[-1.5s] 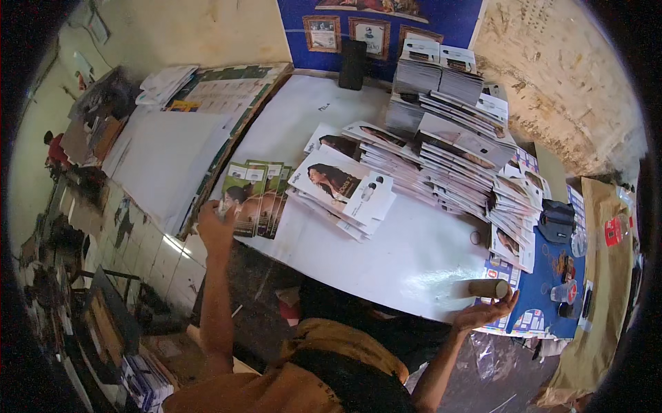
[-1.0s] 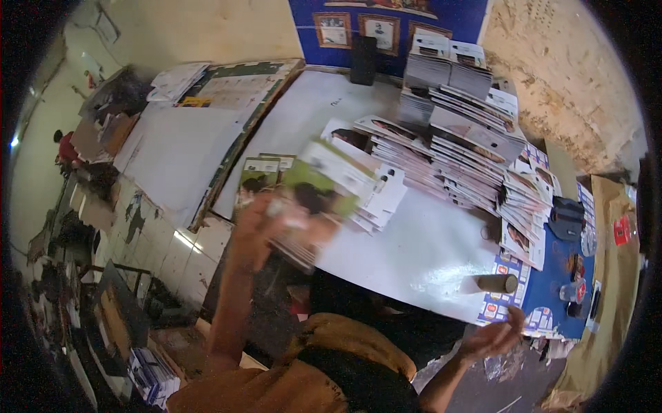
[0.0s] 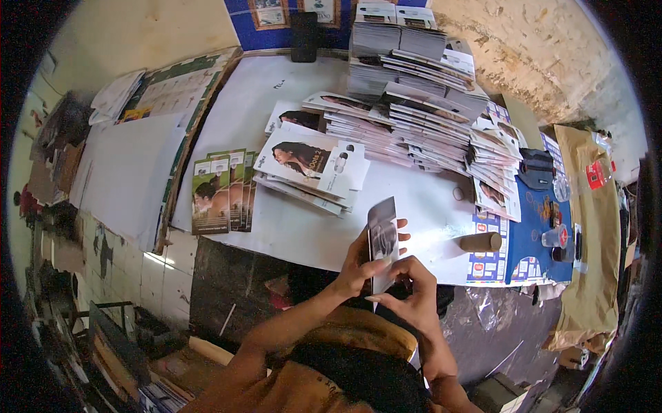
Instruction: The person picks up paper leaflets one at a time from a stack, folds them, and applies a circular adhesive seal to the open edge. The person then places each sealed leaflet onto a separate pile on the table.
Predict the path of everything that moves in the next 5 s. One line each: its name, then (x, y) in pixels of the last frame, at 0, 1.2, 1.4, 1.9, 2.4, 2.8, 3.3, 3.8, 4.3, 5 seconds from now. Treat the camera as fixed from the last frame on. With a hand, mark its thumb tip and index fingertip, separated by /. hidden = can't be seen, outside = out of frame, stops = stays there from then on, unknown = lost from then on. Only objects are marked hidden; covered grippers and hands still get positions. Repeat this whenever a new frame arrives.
green and white printed leaflet: (382, 246) (407, 247) (407, 239) (417, 228) (406, 225) (415, 227) (399, 221) (391, 220) (387, 218) (391, 222)
left hand: (386, 261)/(392, 216) (372, 282)/(414, 251) (375, 295)/(405, 249) (414, 262)/(416, 227) (395, 256)/(394, 216) (404, 245)/(409, 203) (388, 241)/(388, 205) (371, 236)/(369, 211) (371, 236)/(368, 210) (373, 238)/(373, 213)
right hand: (370, 294)/(394, 274) (459, 240)/(448, 220) (428, 251)/(434, 235) (469, 232)/(446, 225) (427, 240)/(437, 214) (435, 260)/(439, 243) (406, 262)/(431, 233) (380, 265)/(398, 232) (385, 265)/(395, 232) (385, 257)/(393, 232)

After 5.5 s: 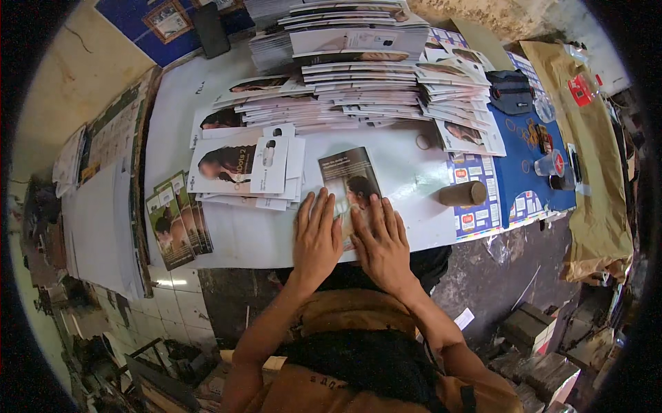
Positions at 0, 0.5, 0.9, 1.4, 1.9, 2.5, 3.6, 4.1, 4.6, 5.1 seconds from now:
brown cardboard tube: (463, 194) (463, 194) (463, 194) (380, 223) (381, 182) (458, 185) (462, 202) stops
green and white printed leaflet: (352, 194) (352, 193) (358, 199) (353, 194) (362, 198) (333, 216) (234, 154) stops
green and white printed leaflet: (169, 229) (169, 229) (169, 229) (169, 229) (169, 229) (169, 229) (165, 218) (159, 234) (248, 218) (317, 227)
left hand: (337, 217)/(331, 193) (339, 217)/(332, 191) (338, 221)/(336, 194) (339, 219)/(335, 195) (344, 220)/(342, 194) (339, 231)/(358, 191) (179, 218)/(158, 211) (153, 242)/(137, 247) (223, 247)/(220, 231) (290, 237)/(331, 181)
right hand: (357, 236)/(357, 206) (358, 235)/(357, 207) (429, 228)/(472, 211) (394, 235)/(373, 212) (386, 189)/(373, 168) (454, 183)/(452, 173) (452, 200)/(478, 189) (447, 192)/(486, 182) (362, 275)/(364, 229) (345, 289)/(348, 262)

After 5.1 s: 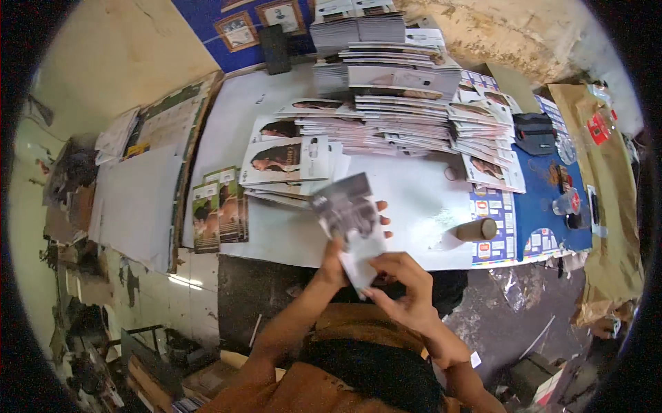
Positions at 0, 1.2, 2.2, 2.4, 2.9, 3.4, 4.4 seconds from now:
green and white printed leaflet: (351, 229) (351, 229) (398, 213) (397, 213) (386, 220) (377, 222) (375, 222)
left hand: (328, 230)/(368, 195) (312, 227)/(343, 192) (403, 244)/(402, 210) (405, 245)/(406, 213) (381, 241)/(369, 206) (362, 233)/(357, 210) (361, 237)/(362, 215)
right hand: (366, 288)/(373, 261) (404, 239)/(401, 226) (425, 239)/(434, 223) (414, 251)/(423, 220) (402, 226)/(409, 196) (380, 237)/(378, 207) (376, 237)/(374, 208)

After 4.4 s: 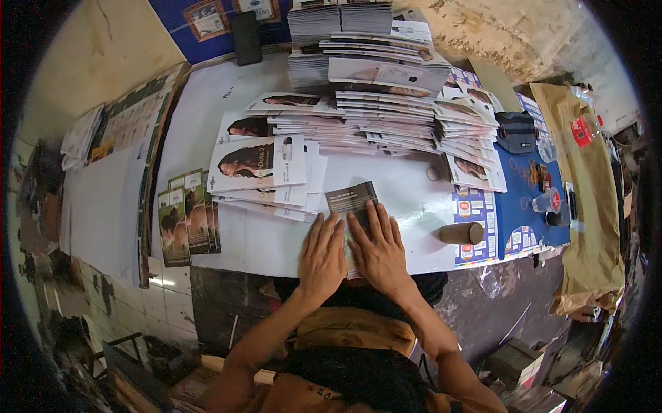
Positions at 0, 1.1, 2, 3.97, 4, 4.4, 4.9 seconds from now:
brown cardboard tube: (461, 233) (371, 181) (456, 220) hidden hidden hidden hidden
green and white printed leaflet: (354, 225) (360, 233) (350, 265) (263, 170) stops
green and white printed leaflet: (173, 227) (173, 227) (173, 227) hidden hidden (261, 336) (277, 253)
left hand: (340, 242)/(340, 218) (343, 244)/(341, 220) (317, 268)/(332, 258) (275, 396)/(269, 407) (284, 393)/(276, 404) (259, 342)/(245, 345) (272, 285)/(233, 262)
right hand: (355, 240)/(353, 211) (374, 190)/(365, 167) (463, 218)/(464, 207) (329, 272)/(330, 209) (328, 271)/(333, 208) (330, 264)/(329, 212) (344, 252)/(339, 229)

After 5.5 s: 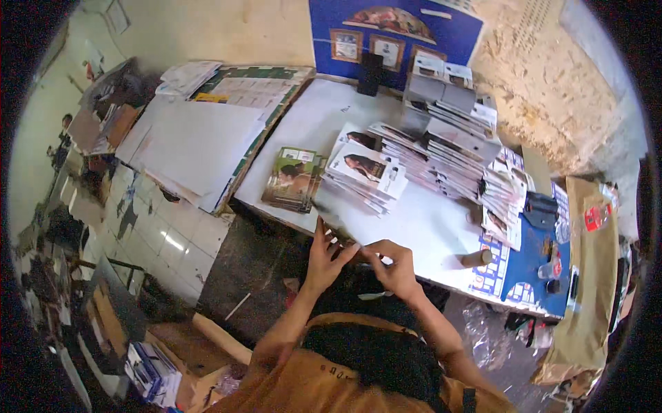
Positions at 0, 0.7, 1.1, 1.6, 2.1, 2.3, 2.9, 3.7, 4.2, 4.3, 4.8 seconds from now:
brown cardboard tube: (476, 259) (476, 259) (476, 259) (476, 259) (476, 259) (476, 259) (476, 259) (476, 259) (476, 259) (476, 259) (434, 214)
green and white printed leaflet: (339, 231) (380, 244) (406, 248) (417, 254) (433, 238) (431, 234) (418, 233) stops
left hand: (355, 244)/(323, 209) (361, 242)/(376, 214) (380, 249)/(387, 240) (377, 280)/(408, 251) (416, 257)/(424, 233) (416, 250)/(425, 232) (391, 241)/(396, 222) (393, 244)/(396, 225) stops
right hand: (368, 252)/(365, 247) (389, 262)/(386, 258) (413, 260)/(410, 265) (437, 256)/(429, 246) (430, 262)/(444, 246) (426, 264)/(442, 243) (394, 268)/(415, 241) (386, 271)/(406, 241) (452, 269)/(493, 263) (467, 263)/(498, 257) (431, 221)/(431, 203)

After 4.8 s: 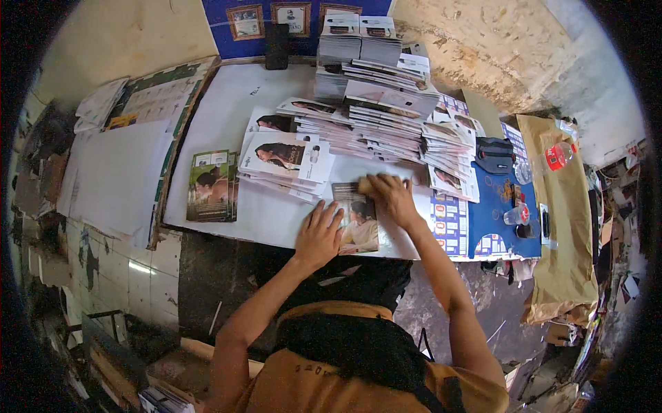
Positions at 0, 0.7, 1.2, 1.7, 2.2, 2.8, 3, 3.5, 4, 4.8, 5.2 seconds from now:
brown cardboard tube: (374, 186) (431, 212) (429, 208) (432, 208) (439, 214) (431, 218) (439, 222) stops
green and white printed leaflet: (356, 218) (348, 223) (324, 254) (76, 206) (294, 152) hidden hidden hidden hidden hidden hidden
green and white printed leaflet: (209, 186) (209, 186) (209, 186) (209, 186) (209, 186) (176, 201) (189, 190) (308, 236) (311, 244) (352, 235) (360, 224)
left hand: (340, 228)/(340, 209) (347, 240)/(365, 210) (318, 251)/(323, 235) (98, 236)/(89, 226) (270, 173)/(282, 156) (172, 204)/(161, 203) (179, 200)/(176, 193) (278, 224)/(305, 198) (318, 255)/(314, 211) (337, 261)/(363, 230) (359, 250)/(366, 214)
right hand: (374, 192)/(370, 173) (432, 208)/(434, 199) (424, 205)/(431, 197) (426, 207)/(433, 197) (428, 211)/(446, 205) (419, 210)/(455, 207) (408, 232)/(417, 214) (344, 256)/(341, 248) (320, 272)/(326, 266) (387, 241)/(388, 235) (392, 232)/(399, 226)

